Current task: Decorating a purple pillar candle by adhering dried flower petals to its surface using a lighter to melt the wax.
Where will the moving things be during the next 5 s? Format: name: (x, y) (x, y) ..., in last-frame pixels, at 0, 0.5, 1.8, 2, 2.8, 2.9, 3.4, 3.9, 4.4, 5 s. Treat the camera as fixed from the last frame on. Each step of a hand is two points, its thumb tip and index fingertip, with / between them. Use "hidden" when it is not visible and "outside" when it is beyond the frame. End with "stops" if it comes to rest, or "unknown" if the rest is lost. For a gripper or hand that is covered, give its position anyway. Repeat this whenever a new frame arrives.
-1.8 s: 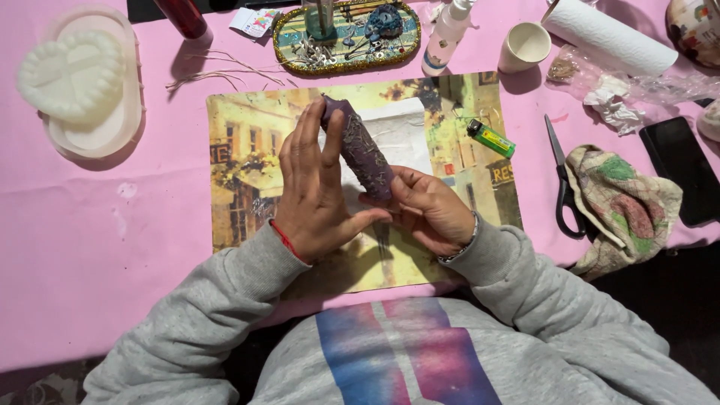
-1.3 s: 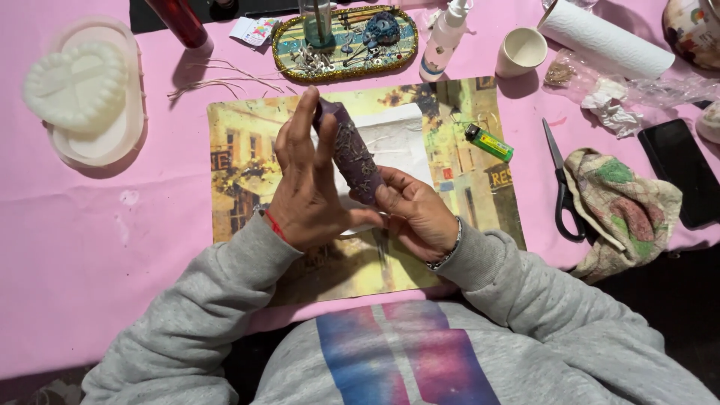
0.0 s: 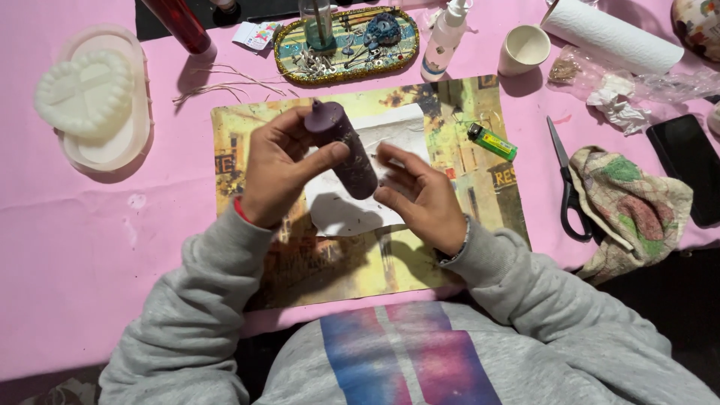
purple pillar candle: (344, 151) (327, 145) (334, 155) (337, 153) (357, 167) (365, 171) (366, 162) (371, 170) stops
green lighter: (493, 142) (493, 142) (481, 141) (444, 165) (406, 192) (407, 196) (415, 193) (412, 182) (409, 186) (406, 186)
left hand: (341, 153)/(334, 120) (315, 172)/(336, 114) (318, 169)/(341, 122) (332, 168)/(343, 121) (353, 195)/(370, 138) (361, 200)/(380, 139) (341, 182)/(388, 148) (351, 191)/(391, 166) (344, 192)/(390, 167) (341, 192)/(388, 166)
right hand: (380, 193)/(379, 151) (375, 187)/(368, 163) (475, 147)/(479, 130) (451, 154)/(436, 139) (402, 179)/(385, 173) (400, 179)/(391, 176) (408, 180)/(396, 170) (403, 169)/(392, 165) (398, 172)/(388, 169) (396, 171)/(386, 166)

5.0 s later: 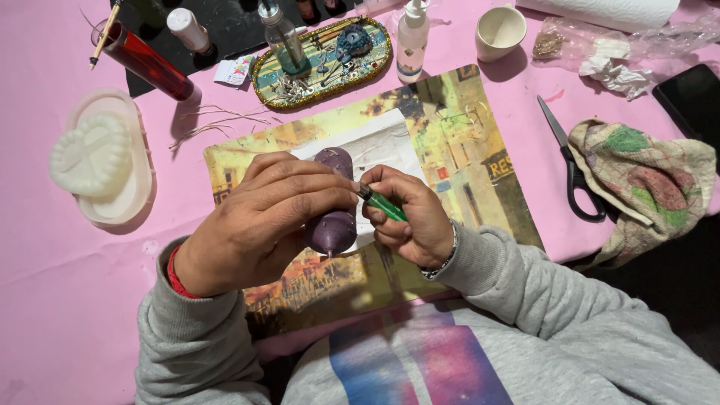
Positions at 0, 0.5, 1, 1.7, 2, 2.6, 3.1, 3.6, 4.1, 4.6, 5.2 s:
purple pillar candle: (332, 201) (332, 201) (332, 201) (330, 200) (331, 202) (332, 201) (332, 203) (293, 159) (317, 177) (319, 181) (322, 189)
green lighter: (384, 204) (382, 199) (382, 198) (381, 206) (381, 201) (381, 204) (381, 202) (440, 156) (431, 159) stops
left hand: (313, 224)/(348, 196) (306, 224)/(348, 193) (307, 224)/(348, 193) (307, 222)/(345, 193) (308, 224)/(346, 193) (307, 223)/(347, 195) (310, 225)/(348, 197) (262, 156)/(271, 127) (282, 166)/(303, 143) (284, 170)/(306, 145) (293, 182)/(313, 152)
right hand: (379, 186)/(369, 182) (379, 185)/(368, 180) (379, 183)/(370, 178) (377, 189)/(366, 184) (378, 183)/(371, 179) (376, 186)/(368, 182) (378, 185)/(370, 182) (437, 157)/(437, 148) (395, 207)/(391, 198) (387, 203)/(387, 195) (355, 209)/(369, 191)

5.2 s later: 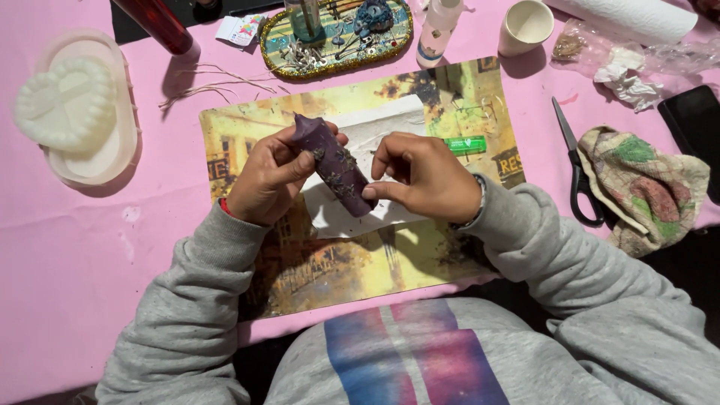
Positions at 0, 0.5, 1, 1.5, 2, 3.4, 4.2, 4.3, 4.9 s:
purple pillar candle: (335, 166) (334, 164) (335, 166) (332, 162) (329, 161) (331, 165) (330, 163) (331, 163) (317, 154)
left hand: (308, 155)/(328, 126) (303, 151)/(326, 124) (304, 156)/(326, 125) (300, 153)/(320, 121) (296, 152)/(320, 121) (297, 153)/(323, 123) (294, 151)/(321, 122) (293, 149)/(320, 121) (276, 140)/(303, 111)
right hand: (368, 191)/(384, 173) (379, 180)/(378, 177) (386, 182)/(380, 182) (391, 206)/(374, 179) (385, 220)/(370, 183) (381, 203)/(376, 190) (396, 204)/(378, 186) (404, 199)/(384, 181) (372, 159)/(374, 149)

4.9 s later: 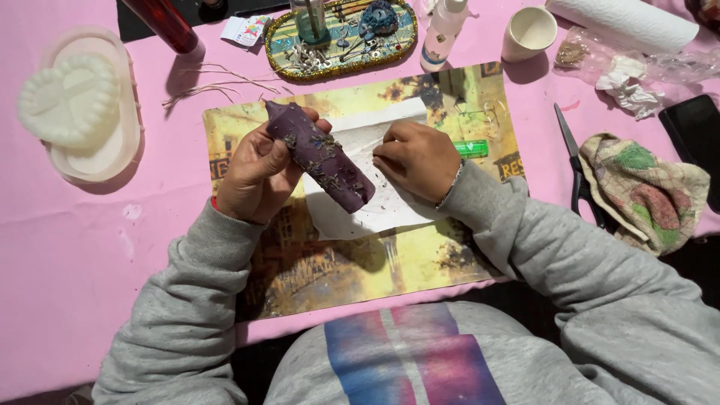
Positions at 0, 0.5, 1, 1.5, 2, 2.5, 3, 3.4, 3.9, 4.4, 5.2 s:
right hand: (376, 163)/(378, 154) (386, 148)/(392, 147) (380, 198)/(380, 182) (377, 201)/(380, 184) (378, 193)/(381, 189) (381, 199)/(382, 187) (383, 188)/(385, 179) (383, 192)/(384, 189) (386, 206)/(382, 191) (402, 206)/(378, 181) (405, 196)/(379, 187)

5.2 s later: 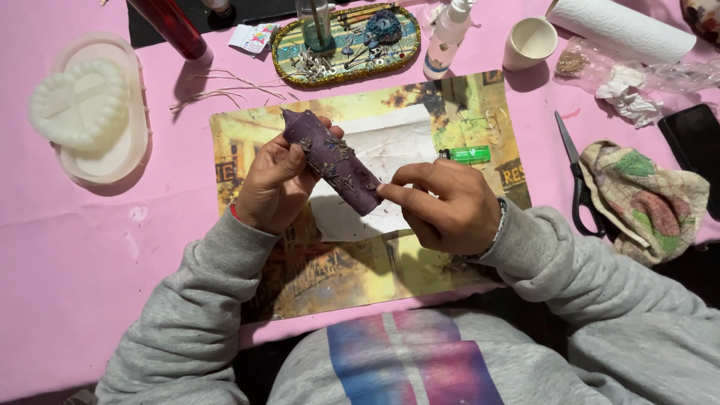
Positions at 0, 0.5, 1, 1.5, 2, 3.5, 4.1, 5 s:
purple pillar candle: (334, 162) (332, 162) (334, 163) (332, 163) (331, 162) (331, 163) (344, 182) (325, 168)
left hand: (297, 147)/(323, 122) (292, 148)/(317, 120) (293, 153)/(319, 119) (293, 151)/(319, 120) (289, 149)/(316, 119) (293, 152)/(319, 121) (313, 172)/(338, 138) (286, 160)/(314, 125)
right hand: (409, 199)/(384, 191) (416, 204)/(383, 187) (418, 204)/(392, 181) (414, 217)/(386, 189) (424, 215)/(387, 195) (393, 176)/(398, 176) (379, 194)/(381, 187) (387, 192)/(385, 184)

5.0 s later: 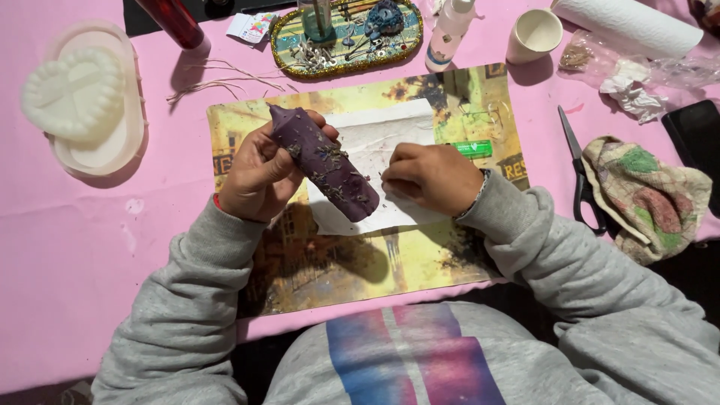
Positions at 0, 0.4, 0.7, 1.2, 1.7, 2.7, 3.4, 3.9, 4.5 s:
purple pillar candle: (325, 163) (327, 163) (328, 164) (330, 161) (340, 170) (338, 165) (333, 166) (331, 166) (337, 173)
left hand: (285, 155)/(314, 119) (287, 155)/(316, 117) (290, 154)/(317, 118) (291, 150)/(318, 116) (308, 160)/(334, 126) (304, 155)/(329, 123) (292, 152)/(323, 121) (289, 154)/(321, 121) (295, 159)/(332, 127)
right hand: (388, 188)/(386, 179) (386, 184)/(390, 175) (378, 176)/(385, 169) (390, 169)/(393, 167) (376, 196)/(387, 191) (387, 195)/(379, 180) (405, 212)/(383, 180) (421, 223)/(364, 172) (406, 265)/(358, 177)

